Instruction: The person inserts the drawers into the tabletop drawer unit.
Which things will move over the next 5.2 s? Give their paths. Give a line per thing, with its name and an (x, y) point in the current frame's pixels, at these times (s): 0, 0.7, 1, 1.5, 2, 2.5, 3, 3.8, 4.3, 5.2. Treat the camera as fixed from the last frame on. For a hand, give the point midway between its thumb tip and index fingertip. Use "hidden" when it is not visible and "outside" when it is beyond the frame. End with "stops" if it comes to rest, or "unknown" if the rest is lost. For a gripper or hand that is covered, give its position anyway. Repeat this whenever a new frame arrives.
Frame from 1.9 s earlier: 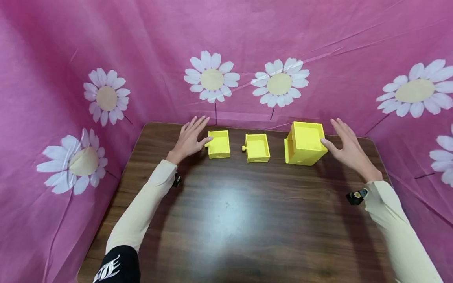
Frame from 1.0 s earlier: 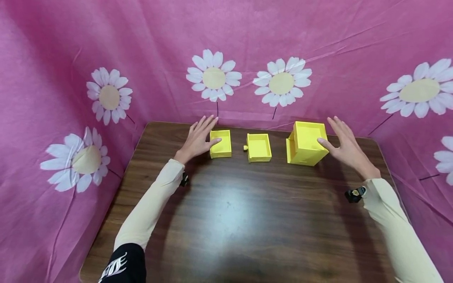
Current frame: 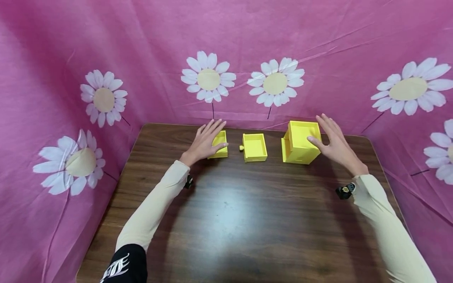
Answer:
left hand: (231, 133) (234, 134) (237, 135) (242, 137) (246, 142) (248, 144) (249, 145) (248, 145) (247, 147) (247, 150)
right hand: (320, 127) (315, 127) (313, 127) (308, 127) (307, 128) (305, 130) (304, 131) (302, 131) (301, 132) (300, 134)

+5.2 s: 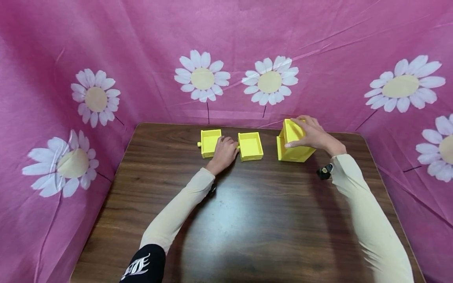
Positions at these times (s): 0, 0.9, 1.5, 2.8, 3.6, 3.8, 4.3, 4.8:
small yellow drawer with knob: (250, 146) (252, 146) (255, 147) (255, 146) (259, 144) (261, 144) (262, 145) (264, 144)
left hand: (242, 149) (244, 149) (248, 147) (247, 145) (252, 145) (253, 144) stops

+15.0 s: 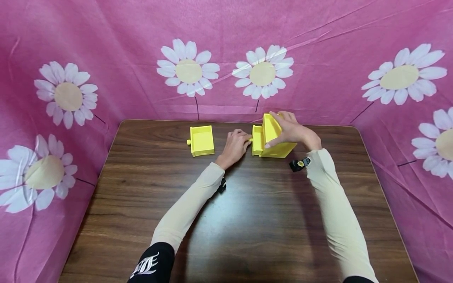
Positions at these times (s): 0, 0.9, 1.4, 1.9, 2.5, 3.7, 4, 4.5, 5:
left hand: (257, 139) (261, 140) (259, 140) (253, 138) (249, 134) (238, 131) (236, 130) (230, 129) (224, 129)

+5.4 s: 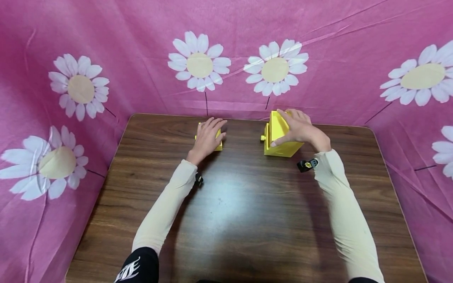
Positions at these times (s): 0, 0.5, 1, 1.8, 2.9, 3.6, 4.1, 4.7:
left hand: (230, 126) (224, 126) (217, 125) (208, 122) (199, 130) (201, 134) stops

